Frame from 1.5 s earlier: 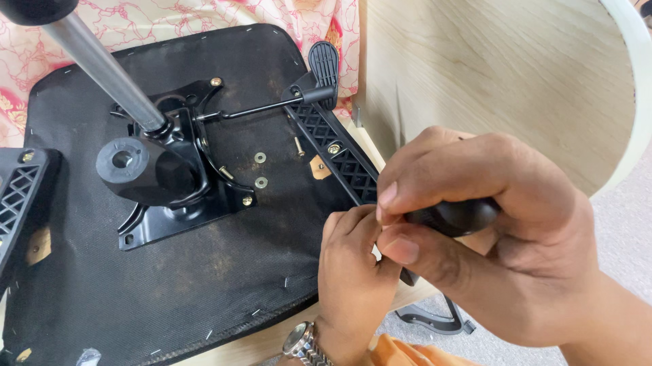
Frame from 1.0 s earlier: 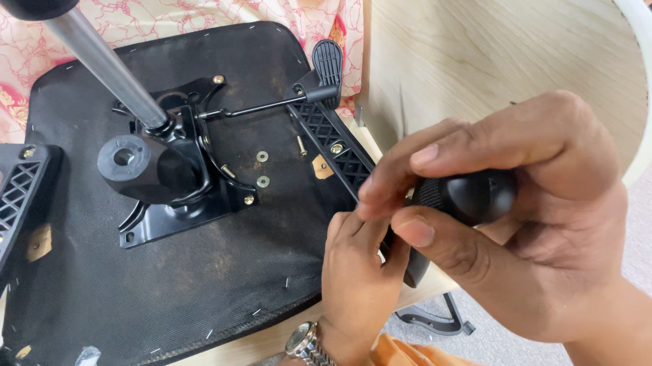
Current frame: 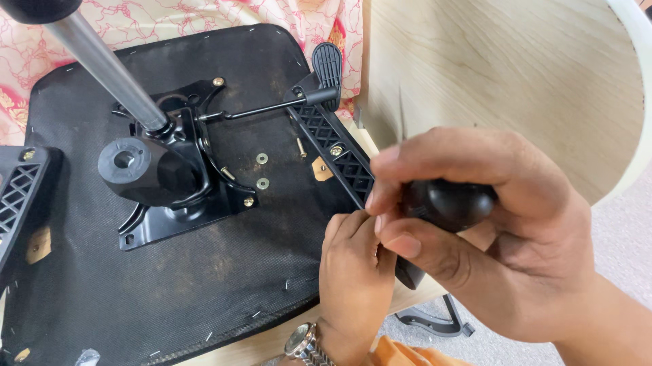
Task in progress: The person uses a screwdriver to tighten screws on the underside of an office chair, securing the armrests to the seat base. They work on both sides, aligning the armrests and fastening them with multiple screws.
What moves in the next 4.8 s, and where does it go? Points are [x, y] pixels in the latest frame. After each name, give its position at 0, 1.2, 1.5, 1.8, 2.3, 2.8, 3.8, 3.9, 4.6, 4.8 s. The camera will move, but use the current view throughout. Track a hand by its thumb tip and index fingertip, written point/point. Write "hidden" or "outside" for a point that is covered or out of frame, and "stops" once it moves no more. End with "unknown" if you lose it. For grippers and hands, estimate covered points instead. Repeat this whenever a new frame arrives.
black-handled screwdriver: [443, 204] [437, 194] [458, 193] [441, 207] [464, 187] [433, 223] [454, 221] [465, 230] [456, 229] [427, 231]
left hand: [395, 235]/[392, 223] [396, 229]/[395, 215] [392, 229]/[390, 222] [393, 228]/[389, 231] [396, 227]/[393, 223] [405, 250]/[393, 211] [394, 237]/[396, 222] [387, 238]/[390, 219] [394, 240]/[391, 232] [392, 235]/[387, 234]
right hand: [390, 239]/[398, 172] [423, 224]/[411, 162] [405, 222]/[450, 164] [419, 219]/[401, 172] [404, 220]/[437, 165] [390, 260]/[411, 180] [397, 259]/[414, 186] [412, 268]/[410, 205] [400, 263]/[398, 210] [404, 265]/[376, 217]

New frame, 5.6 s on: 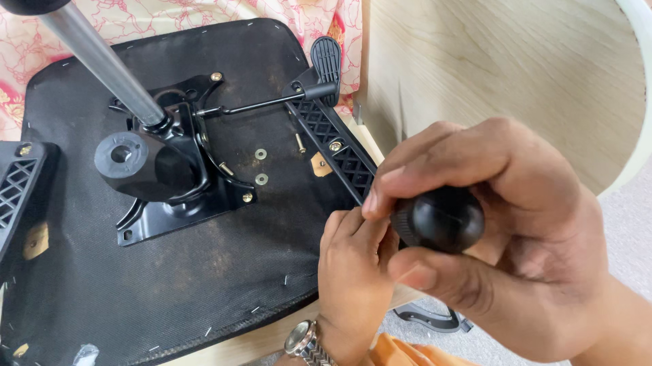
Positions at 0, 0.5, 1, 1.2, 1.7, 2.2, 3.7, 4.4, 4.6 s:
black-handled screwdriver: [436, 219] [462, 215] [446, 219] [447, 233] [470, 202] [448, 191] [492, 164] [461, 169] [463, 167]
left hand: [393, 232]/[393, 211] [395, 230]/[397, 216] [394, 236]/[391, 220] [396, 238]/[392, 225] [397, 228]/[394, 216] [399, 227]/[399, 213] [382, 222]/[384, 205] [261, 193]/[267, 170] [253, 191]/[265, 171]
right hand: [394, 270]/[418, 184] [419, 256]/[417, 201] [378, 253]/[419, 193] [388, 273]/[388, 213] [399, 221]/[450, 168] [426, 216]/[418, 163] [527, 128]/[533, 120] [485, 123]/[484, 132] [484, 123]/[483, 136]

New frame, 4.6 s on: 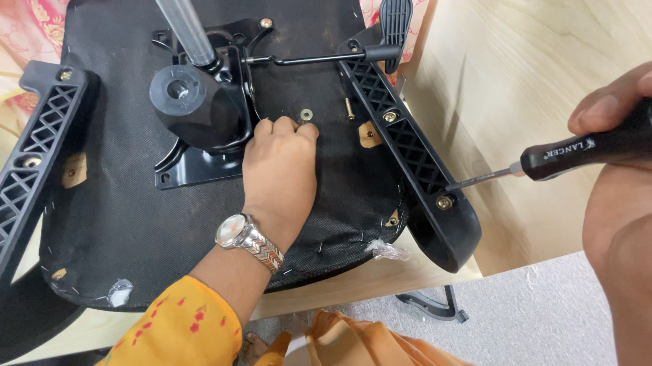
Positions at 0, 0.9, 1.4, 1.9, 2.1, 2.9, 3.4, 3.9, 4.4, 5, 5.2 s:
black-handled screwdriver: [570, 155] [542, 137] [561, 135] [569, 141] [569, 147] [602, 162] [388, 106] [30, 51] outside [100, 33] [112, 62]
long brass screw: [348, 108] [348, 108] [348, 108] [348, 108] [348, 108] [283, 122] [221, 135] [38, 170] [59, 156] [48, 155] [28, 150]
left hand: [294, 153]/[309, 134] [316, 166]/[319, 154] [262, 183]/[268, 166] [298, 149]/[308, 124] [295, 141]/[291, 126] [356, 124]/[357, 125] [228, 155]/[219, 152] [18, 171]/[15, 177] [41, 156]/[37, 166] [30, 150]/[34, 163] [2, 142]/[9, 152]
right hand: [616, 105]/[607, 121] [602, 77]/[583, 110] [633, 74]/[609, 101] [649, 88]/[625, 102] [651, 92]/[625, 104] outside [468, 36]/[432, 13] outside outside outside outside

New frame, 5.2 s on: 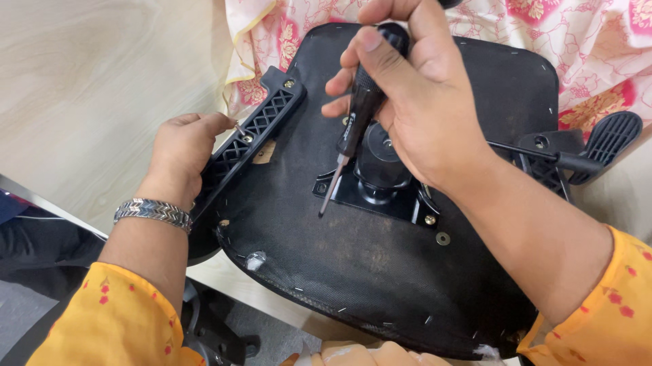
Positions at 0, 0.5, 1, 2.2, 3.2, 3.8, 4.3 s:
black-handled screwdriver: [357, 117] [302, 149] [304, 138] [304, 135] [307, 107] [304, 105] [307, 138]
black lattice armrest: [239, 147] [239, 147] [239, 147] [202, 169] [211, 161] [200, 160] [198, 168]
long brass screw: [239, 129] [237, 114] [250, 100] [252, 103] [250, 80] [247, 82] [252, 134]
left hand: [232, 121]/[230, 127] [236, 109]/[231, 126] [213, 163]/[169, 150] [155, 210]/[176, 231] [166, 210]/[219, 218] [140, 216]/[205, 207] [143, 217]/[202, 195]
right hand: [372, 36]/[367, 23] [234, 121]/[227, 98] [249, 110]/[242, 90] [251, 111]/[246, 90] [251, 84]/[243, 63] [248, 86]/[237, 67] [247, 128]/[240, 114]

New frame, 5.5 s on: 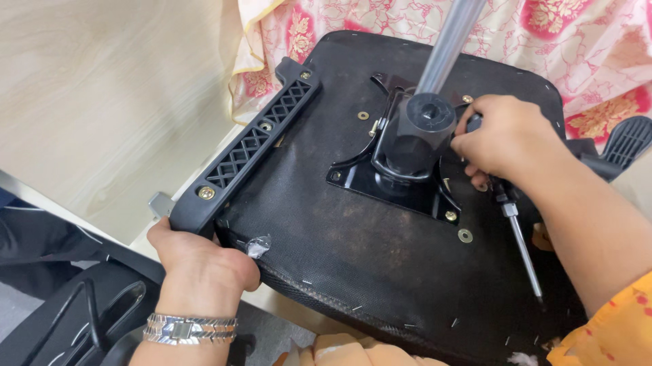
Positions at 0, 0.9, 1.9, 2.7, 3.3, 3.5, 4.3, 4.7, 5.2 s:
black-handled screwdriver: [503, 195] [506, 225] [393, 300] hidden hidden hidden [376, 196] [382, 208] [384, 202]
black lattice armrest: [250, 145] [254, 148] [261, 155] [280, 153] [278, 164] [277, 163] [288, 153] [284, 155] [278, 162]
black office chair seat: [397, 183] [397, 183] [404, 185] [411, 185] [407, 194] [410, 192] [410, 189] [410, 181] [410, 181]
brass screw with washer: [206, 192] [206, 192] [206, 192] [206, 192] [206, 192] [206, 192] [233, 209] [240, 206] [254, 201]
left hand: [160, 220]/[211, 197] [164, 218]/[221, 199] [186, 226]/[247, 220] [218, 205]/[208, 193] [252, 152]/[293, 172] [256, 147]/[293, 169] [253, 137]/[287, 171] [268, 149]/[286, 170] [277, 174]/[283, 186]
right hand: [459, 145]/[463, 143] [460, 170]/[455, 157] [307, 280]/[288, 240] [307, 289]/[285, 228] [306, 289]/[288, 231] [304, 289]/[289, 224] [279, 225]/[253, 201] [273, 221]/[259, 208] [278, 219]/[262, 205]

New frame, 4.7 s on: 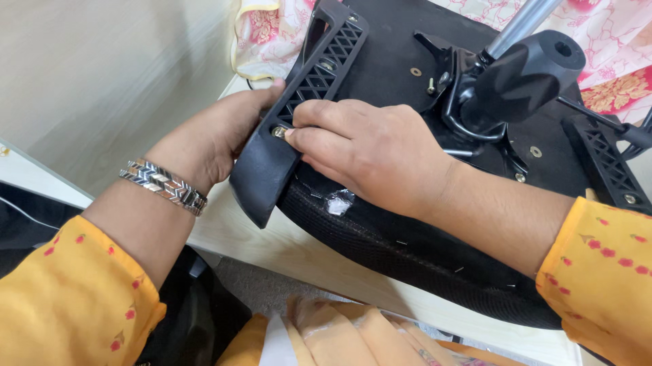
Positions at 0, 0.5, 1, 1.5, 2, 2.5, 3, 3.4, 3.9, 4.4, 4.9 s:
black-handled screwdriver: [448, 153] [452, 145] [322, 125] [416, 157] [330, 128] [323, 122] [333, 126] [376, 152] [457, 201] [451, 177] [448, 186]
black lattice armrest: [309, 89] [314, 91] [299, 88] [300, 100] [303, 98] [302, 94] [306, 92] [298, 97] [303, 99] [303, 100] [304, 105]
brass screw with washer: [280, 132] [286, 134] [277, 140] [284, 144] [286, 145] [294, 138] [295, 139] [296, 146] [297, 139] [295, 140] [289, 158]
left hand: [285, 81]/[300, 112] [304, 108]/[302, 127] [291, 88]/[294, 120] [279, 117]/[274, 128] [265, 101]/[276, 116] [262, 156]/[283, 124] [271, 146]/[280, 125] [273, 145]/[283, 124] [272, 151]/[282, 122] [277, 152]/[284, 124] [274, 165]/[277, 129]
right hand: [305, 161]/[294, 141] [311, 158]/[298, 138] [284, 146]/[284, 131] [321, 92]/[331, 95] [296, 150]/[300, 138] [294, 137]/[309, 126] [294, 143]/[306, 129] [280, 215]/[263, 156] [297, 188]/[296, 139] [306, 179]/[295, 141] [305, 189]/[292, 156]

